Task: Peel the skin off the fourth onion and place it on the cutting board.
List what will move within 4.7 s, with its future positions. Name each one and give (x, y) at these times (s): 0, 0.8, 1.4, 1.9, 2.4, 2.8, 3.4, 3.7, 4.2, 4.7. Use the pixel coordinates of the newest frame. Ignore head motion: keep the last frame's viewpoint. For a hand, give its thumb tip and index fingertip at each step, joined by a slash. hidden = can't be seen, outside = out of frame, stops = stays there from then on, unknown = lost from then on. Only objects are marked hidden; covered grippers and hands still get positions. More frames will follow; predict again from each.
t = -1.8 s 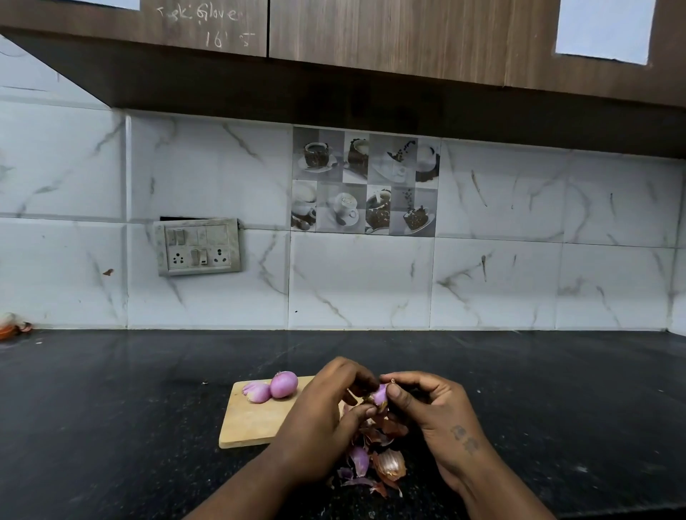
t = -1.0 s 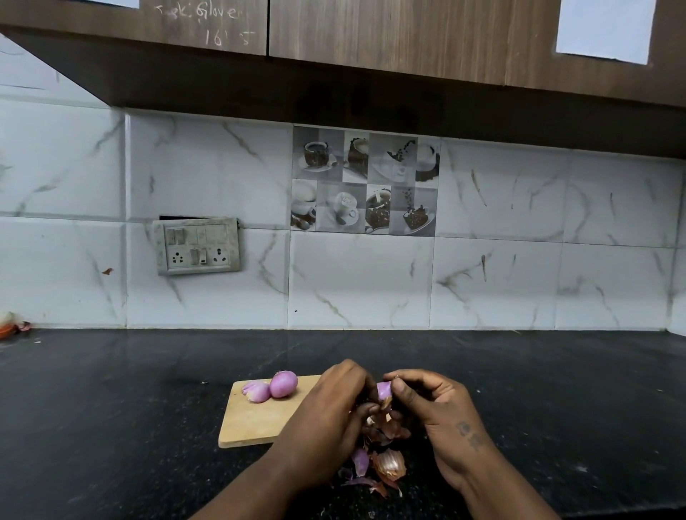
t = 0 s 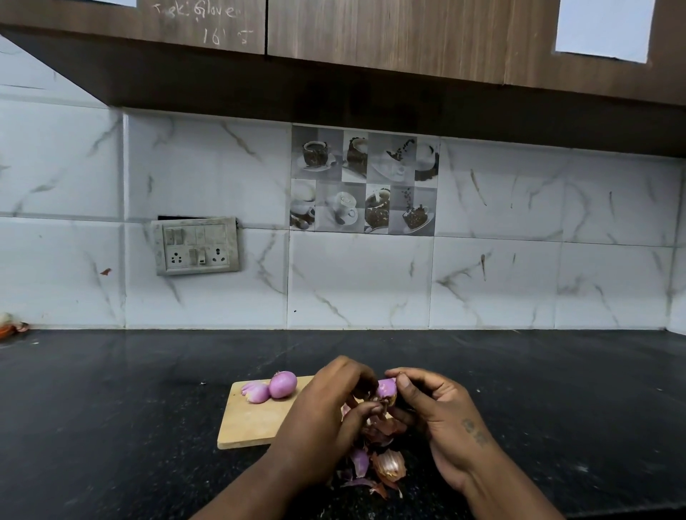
small purple onion: (386, 391) (382, 394) (381, 402) (387, 397) (379, 391) (373, 396) (376, 387) (381, 385) (377, 395) (379, 399)
left hand: (378, 401)/(376, 392) (385, 402)/(376, 384) (387, 410)/(381, 399) (377, 408)/(370, 411) (388, 406)/(365, 396) (358, 394)/(359, 399) (353, 385)/(360, 387) (368, 384)/(373, 386) (383, 403)/(381, 383) (369, 396)/(374, 397)
right hand: (396, 383)/(385, 380) (396, 382)/(388, 383) (386, 388)/(377, 387) (395, 381)/(386, 386) (390, 383)/(390, 387) (379, 393)/(381, 386) (390, 387)/(386, 381) (392, 387)/(386, 379) (385, 382)/(377, 391) (379, 391)/(373, 397)

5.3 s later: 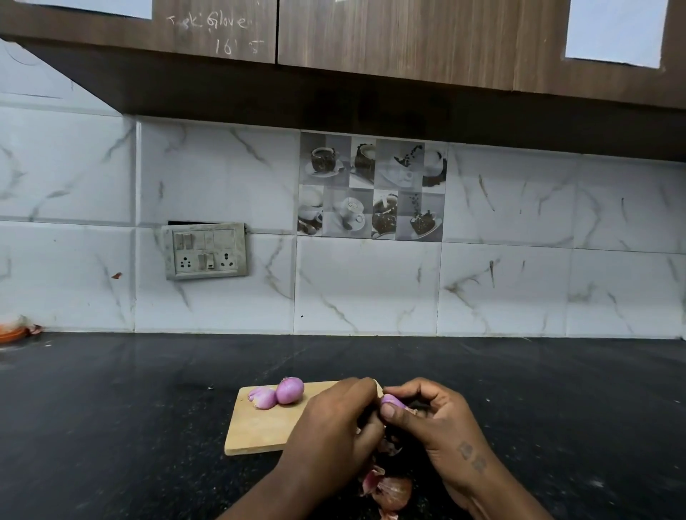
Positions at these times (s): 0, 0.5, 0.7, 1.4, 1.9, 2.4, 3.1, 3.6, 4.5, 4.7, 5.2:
left hand: (379, 409)/(369, 415) (374, 389)/(372, 404) (381, 392)/(382, 400) (377, 396)/(364, 412) (386, 403)/(386, 388) (370, 403)/(376, 396) (381, 405)/(384, 384) (373, 405)/(383, 401) (369, 414)/(373, 412) (384, 401)/(386, 398) (358, 384)/(364, 396)
right hand: (380, 416)/(385, 401) (387, 414)/(387, 397) (385, 414)/(387, 396) (382, 410)/(383, 396) (398, 387)/(389, 399) (374, 415)/(389, 403) (394, 389)/(391, 405) (396, 381)/(394, 409) (387, 391)/(392, 405) (393, 384)/(387, 405) (398, 378)/(385, 414)

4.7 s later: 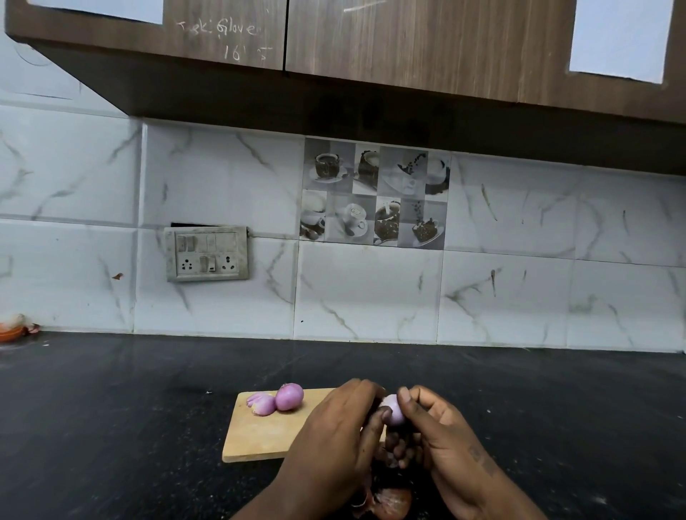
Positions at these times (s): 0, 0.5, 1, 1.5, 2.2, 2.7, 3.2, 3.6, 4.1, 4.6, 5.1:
small purple onion: (393, 410) (398, 406) (397, 412) (401, 425) (383, 410) (383, 413) (385, 415) (387, 414) (387, 413) (388, 411) (391, 408)
left hand: (385, 410)/(387, 407) (358, 392)/(365, 405) (384, 417)/(389, 402) (379, 414)/(384, 419) (374, 411)/(370, 411) (381, 414)/(382, 405) (383, 412)/(382, 397) (384, 414)/(378, 402) (386, 412)/(376, 396) (391, 419)/(393, 383) (371, 407)/(373, 414)
right hand: (394, 394)/(387, 415) (400, 387)/(386, 424) (401, 387)/(380, 428) (396, 384)/(381, 449) (393, 397)/(374, 420) (388, 401)/(374, 424) (392, 396)/(375, 427) (393, 394)/(377, 429) (394, 394)/(376, 427) (394, 393)/(380, 427) (401, 391)/(382, 415)

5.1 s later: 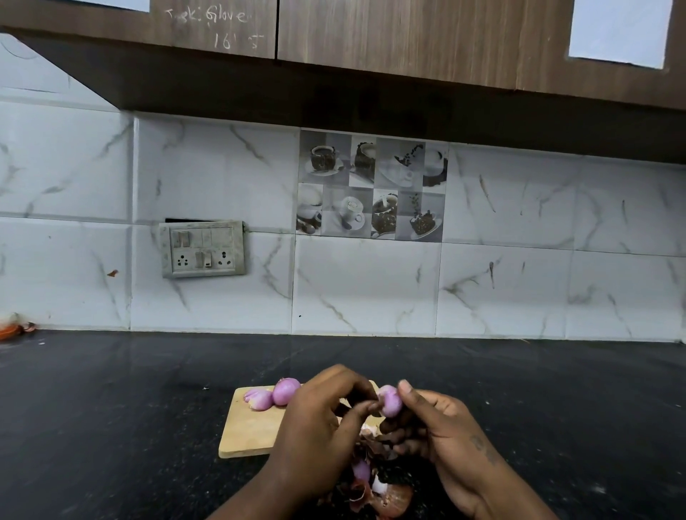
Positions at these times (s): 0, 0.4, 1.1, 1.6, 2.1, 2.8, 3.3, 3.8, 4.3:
small purple onion: (389, 401) (388, 396) (400, 387) (389, 403) (387, 409) (383, 405) (387, 402) (387, 401) (391, 396)
left hand: (368, 400)/(370, 408) (393, 411)/(376, 389) (397, 433)/(382, 441) (371, 399)/(385, 366) (371, 412)/(377, 402) (363, 407)/(366, 411) (369, 406)/(374, 404) (363, 402)/(368, 404) (367, 400)/(374, 394)
right hand: (399, 384)/(379, 408) (397, 393)/(380, 397) (391, 397)/(391, 372) (382, 409)/(382, 392) (374, 433)/(380, 399) (373, 423)/(378, 397) (379, 410)/(382, 386) (375, 420)/(383, 392) (377, 418)/(387, 386)

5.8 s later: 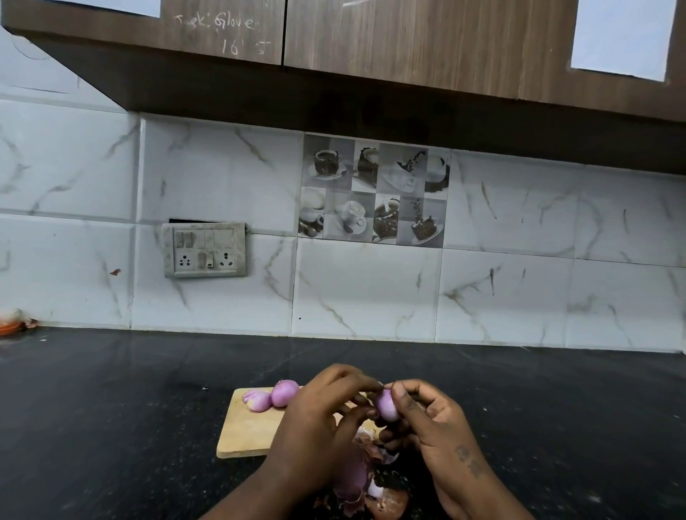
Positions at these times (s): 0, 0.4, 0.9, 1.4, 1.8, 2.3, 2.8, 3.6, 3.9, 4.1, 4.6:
small purple onion: (387, 404) (383, 408) (385, 414) (384, 411) (388, 414) (382, 413) (384, 420) (386, 419) (385, 416) (383, 417) (388, 428)
left hand: (367, 404)/(383, 388) (368, 409)/(368, 411) (369, 405)/(373, 410) (367, 408)/(372, 404) (368, 402)/(372, 407) (363, 410)/(366, 410) (371, 412)/(371, 417) (363, 412)/(381, 408) (367, 418)/(375, 418) (360, 413)/(371, 421) (357, 423)/(377, 421)
right hand: (393, 391)/(382, 397) (373, 413)/(373, 394) (385, 401)/(372, 399) (379, 411)/(373, 399) (387, 392)/(373, 410) (380, 404)/(371, 399) (379, 405)/(371, 411) (382, 401)/(365, 403) (375, 417)/(362, 409) (377, 412)/(361, 415) (382, 418)/(365, 418)

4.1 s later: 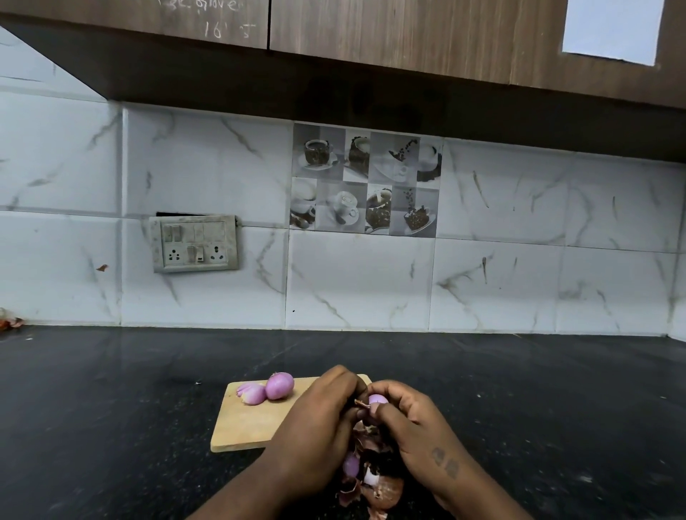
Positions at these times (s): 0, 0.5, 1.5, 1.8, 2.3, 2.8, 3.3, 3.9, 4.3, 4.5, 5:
small purple onion: (377, 406) (383, 417) (378, 407) (381, 409) (389, 415) (391, 392) (385, 392) (374, 403) (368, 405) (371, 403) (375, 401)
left hand: (355, 403)/(366, 411) (352, 413)/(372, 411) (356, 406)/(363, 412) (364, 407)/(371, 414) (355, 416)/(373, 409) (338, 386)/(347, 387) (369, 395)/(358, 403) (358, 394)/(366, 392) (351, 393)/(357, 400) (352, 392)/(356, 400) (359, 396)/(371, 393)
right hand: (372, 402)/(356, 405) (377, 407)/(360, 408) (372, 400)/(354, 399) (377, 406)/(358, 408) (380, 405)/(366, 404) (391, 391)/(373, 377) (377, 408)/(375, 375) (362, 426)/(371, 392) (355, 423)/(369, 397) (358, 422)/(372, 400) (362, 417)/(373, 394)

